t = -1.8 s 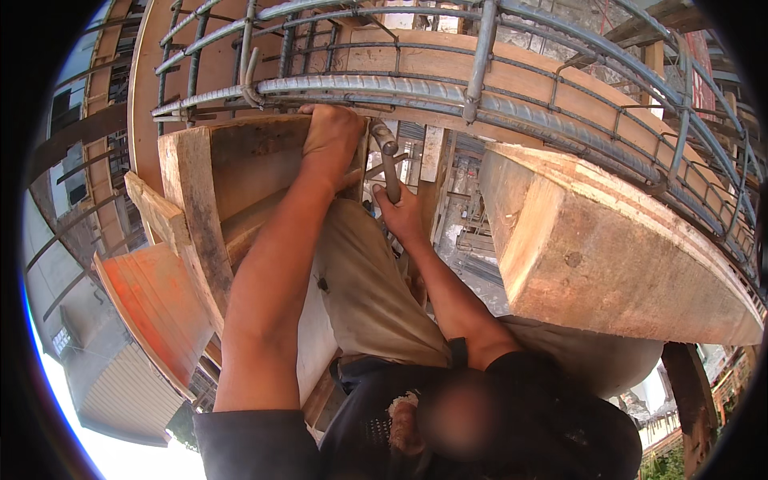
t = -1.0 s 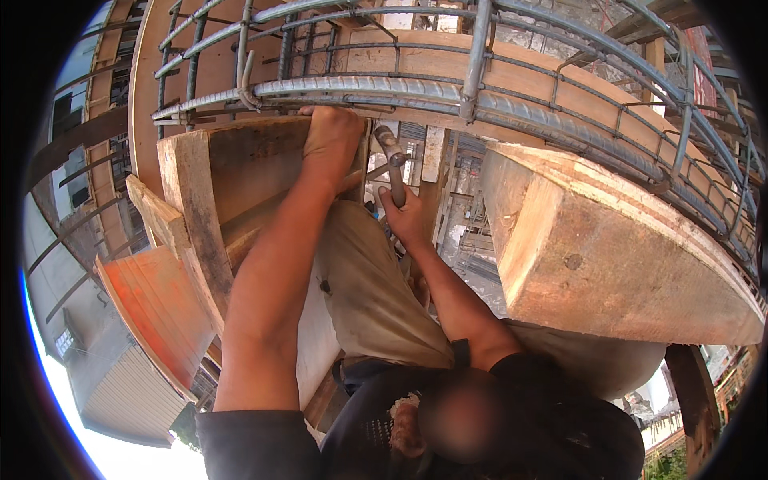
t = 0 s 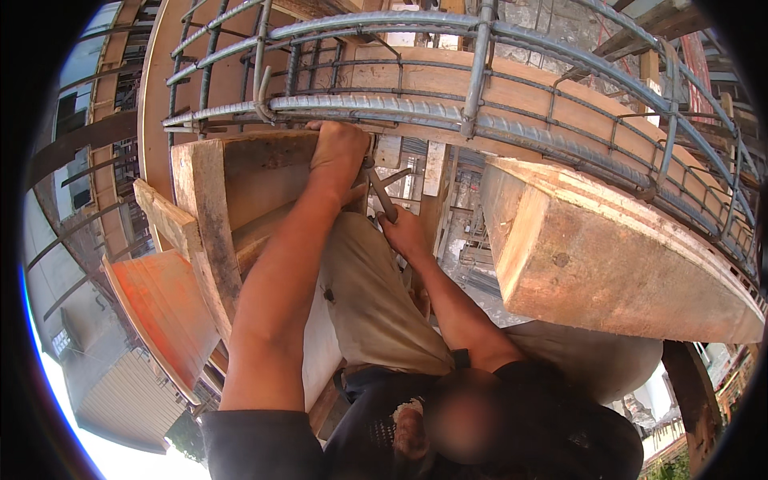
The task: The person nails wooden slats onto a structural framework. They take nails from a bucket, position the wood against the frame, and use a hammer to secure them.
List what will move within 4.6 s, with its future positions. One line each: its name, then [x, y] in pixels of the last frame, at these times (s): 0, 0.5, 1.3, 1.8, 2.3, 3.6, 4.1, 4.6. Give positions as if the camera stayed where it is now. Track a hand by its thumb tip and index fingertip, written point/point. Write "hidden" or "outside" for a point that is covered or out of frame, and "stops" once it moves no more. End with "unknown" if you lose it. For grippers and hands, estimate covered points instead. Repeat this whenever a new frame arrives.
hammer with wooden handle: [379, 190] [403, 171] [421, 182] [383, 189] [398, 173] [394, 185] [401, 172] [406, 173]
left hand: [349, 138]/[345, 137] [350, 136]/[347, 129] [348, 166]/[345, 135] [349, 139]/[346, 135] [348, 167]/[345, 139] [352, 143]/[350, 136] [355, 147]/[354, 136] [371, 166]/[371, 157]
right hand: [380, 207]/[388, 212] [391, 192]/[395, 201] [392, 190]/[399, 199] [383, 207]/[392, 215] [384, 197]/[389, 205] [387, 200]/[395, 209] [387, 200]/[394, 208] [397, 199]/[405, 205]

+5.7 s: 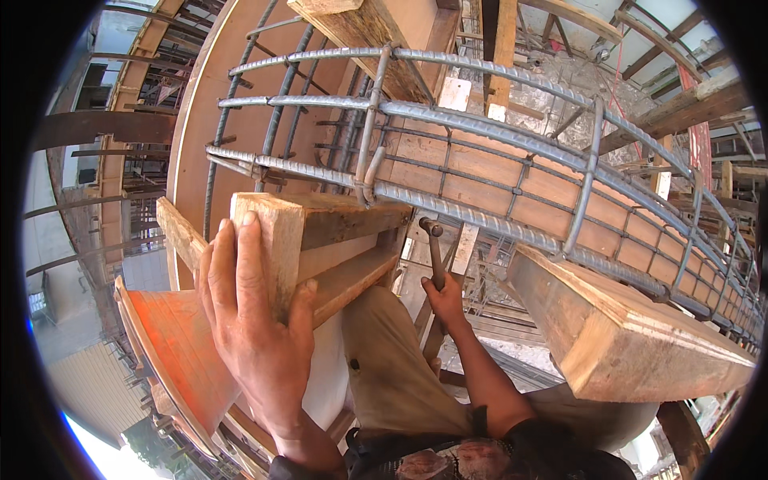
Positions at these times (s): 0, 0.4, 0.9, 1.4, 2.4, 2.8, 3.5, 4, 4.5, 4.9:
hammer with wooden handle: [436, 253] [443, 249] [435, 248] [446, 250] [427, 246] [428, 247] [472, 266] [456, 267] [419, 260] [430, 256]
left hand: [295, 295]/[249, 221] [283, 289]/[255, 217] [281, 292]/[259, 220] [278, 293]/[258, 223] [277, 298]/[256, 225] [418, 291]/[398, 268] [382, 208]/[362, 218] [383, 210]/[367, 219] [379, 210]/[371, 219] [385, 208]/[365, 213]
right hand: [423, 279]/[429, 283] [420, 270]/[426, 279] [415, 272]/[423, 280] [423, 277]/[426, 287] [409, 278]/[415, 287] [412, 278]/[416, 286] [425, 274]/[427, 285] [425, 274]/[422, 287] [400, 278]/[404, 290] [408, 278]/[410, 290]

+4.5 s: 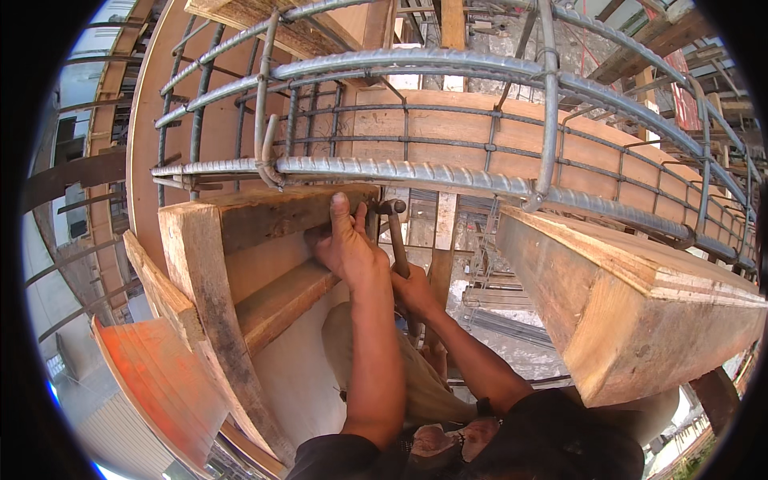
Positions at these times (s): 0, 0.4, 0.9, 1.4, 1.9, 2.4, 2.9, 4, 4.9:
hammer with wooden handle: [397, 240] [409, 234] [435, 235] [397, 232] [410, 226] [418, 242] [470, 264] [743, 210] hidden
long timber-framed plywood formwork panel: [624, 306] [624, 306] [624, 306] [624, 306] [624, 306] [624, 306] [624, 306] [624, 306] [688, 294]
left hand: [335, 194]/[332, 206] [341, 191]/[325, 200] [338, 193]/[323, 205] [343, 190]/[328, 200] [332, 191]/[329, 202] [338, 193]/[327, 203] [201, 265]/[147, 250] [309, 303]/[243, 280] [695, 348]/[696, 277]
right hand: [381, 263]/[388, 275] [390, 261]/[395, 274] [397, 260]/[400, 271] [392, 256]/[397, 266] [392, 259]/[397, 268] [393, 268]/[397, 278] [384, 275]/[394, 283] [722, 291]/[733, 253] [733, 288]/[745, 248]

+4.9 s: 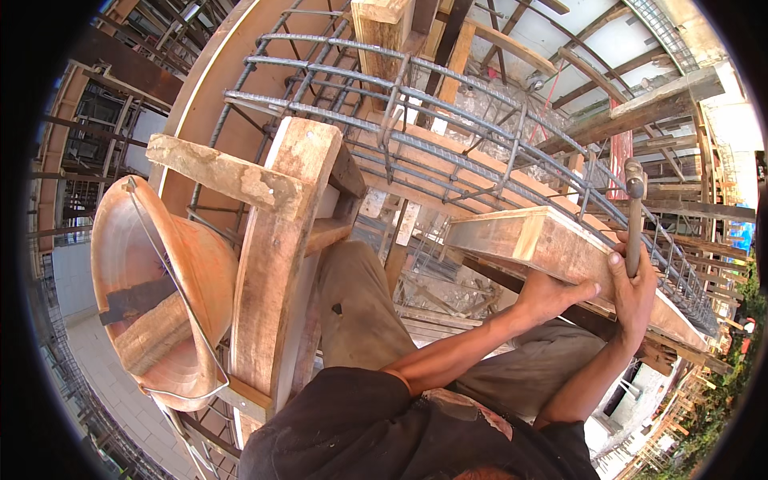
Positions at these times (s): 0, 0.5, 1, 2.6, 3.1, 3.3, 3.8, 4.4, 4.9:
hammer with wooden handle: [634, 222] [666, 236] [662, 240] [685, 327] [663, 338] [657, 345] [674, 364] [643, 349] [659, 347]
long timber-framed plywood formwork panel: [582, 264] [553, 243] [516, 223] [596, 258] [588, 267] [601, 289] [629, 301] [639, 299] [653, 309]
left hand: [592, 286]/[586, 253] [546, 262]/[536, 227] [465, 215]/[467, 192] [371, 142]/[337, 111] [303, 149]/[283, 121] [296, 160]/[276, 129] [309, 169]/[283, 136] [319, 180]/[296, 153] [509, 293]/[531, 231]
right hand: [612, 253]/[622, 239] [633, 251]/[640, 234] [627, 256]/[632, 232] [697, 357]/[691, 319] [664, 374]/[662, 363] [660, 371]/[657, 360] [662, 340]/[659, 335] [645, 322]/[638, 322] [665, 318]/[654, 317]

